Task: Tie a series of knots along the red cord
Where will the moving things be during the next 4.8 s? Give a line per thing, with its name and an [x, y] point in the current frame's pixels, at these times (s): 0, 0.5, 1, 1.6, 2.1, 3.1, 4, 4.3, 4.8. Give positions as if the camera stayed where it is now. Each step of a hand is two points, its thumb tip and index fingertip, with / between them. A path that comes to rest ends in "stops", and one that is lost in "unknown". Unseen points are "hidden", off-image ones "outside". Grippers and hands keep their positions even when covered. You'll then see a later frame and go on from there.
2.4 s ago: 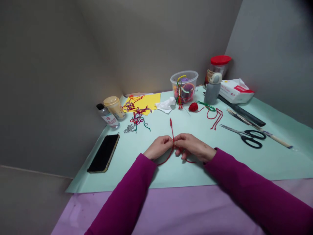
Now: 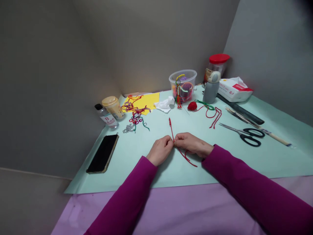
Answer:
left hand: [171, 142]/[170, 147] [172, 143]/[169, 148] [174, 144]/[173, 148] [174, 144]/[173, 147] [173, 145]/[172, 147] [177, 152]/[177, 158] [174, 143]/[174, 146] [171, 143]/[172, 148] [173, 141]/[171, 149]
right hand: [175, 145]/[177, 145] [177, 146]/[178, 147] [176, 156]/[179, 159] [176, 140]/[175, 138] [177, 145]/[178, 145] [176, 144]/[181, 144] [175, 144]/[178, 145] [174, 144]/[179, 146] [177, 146]/[179, 148]

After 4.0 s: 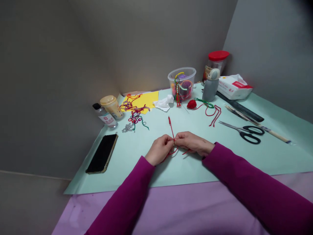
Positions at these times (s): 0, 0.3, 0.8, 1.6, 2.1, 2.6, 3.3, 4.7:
right hand: [174, 143]/[178, 144] [173, 143]/[178, 144] [176, 145]/[178, 147] [174, 152]/[173, 155] [177, 134]/[176, 132] [176, 144]/[177, 145] stops

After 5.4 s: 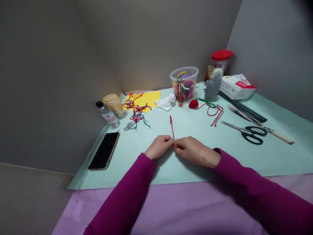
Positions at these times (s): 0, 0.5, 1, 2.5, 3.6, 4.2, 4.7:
right hand: [179, 149]/[182, 155] [178, 145]/[180, 149] [177, 144]/[179, 144] [177, 144]/[179, 144] [177, 144]/[179, 144] [179, 150]/[181, 152] [173, 162]/[178, 168]

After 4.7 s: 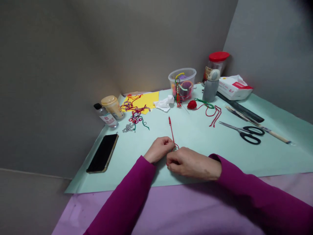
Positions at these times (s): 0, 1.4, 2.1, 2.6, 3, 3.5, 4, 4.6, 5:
left hand: [174, 145]/[173, 148] [172, 144]/[171, 149] [170, 135]/[171, 143] [174, 137]/[173, 142] [174, 141]/[172, 148] [174, 145]/[171, 150] [176, 146]/[175, 150] [175, 147]/[174, 149] [174, 146]/[173, 150]
right hand: [173, 163]/[177, 169] [177, 144]/[179, 146] [176, 146]/[179, 145] [175, 146]/[178, 145] [176, 145]/[178, 145] [181, 149]/[183, 152] [177, 151]/[181, 155] [178, 145]/[181, 145] [178, 145]/[180, 148]

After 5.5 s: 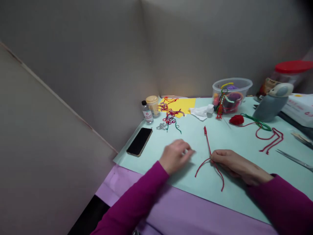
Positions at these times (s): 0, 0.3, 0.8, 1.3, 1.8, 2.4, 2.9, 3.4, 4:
red braided cord: [210, 155] [211, 155] [211, 155] [210, 155] [210, 155] [210, 149] stops
left hand: [193, 153]/[190, 153] [149, 140]/[141, 132] [150, 146]/[141, 134] [148, 143]/[142, 132] [206, 156]/[200, 148] [217, 152]/[213, 160] [215, 154]/[211, 162] [215, 157]/[211, 164] [211, 156]/[206, 161]

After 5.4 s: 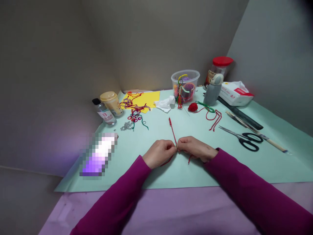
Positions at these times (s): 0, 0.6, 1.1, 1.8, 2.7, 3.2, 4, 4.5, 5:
left hand: [174, 147]/[172, 154] [180, 149]/[178, 156] [177, 145]/[177, 150] [175, 147]/[172, 152] [178, 149]/[177, 153] [176, 150]/[174, 153] [186, 156]/[182, 164] [178, 145]/[178, 149] [176, 147]/[172, 153]
right hand: [179, 148]/[180, 151] [178, 150]/[181, 149] [178, 149]/[180, 149] [180, 149]/[182, 150] [178, 146]/[177, 143] [179, 149]/[183, 150] stops

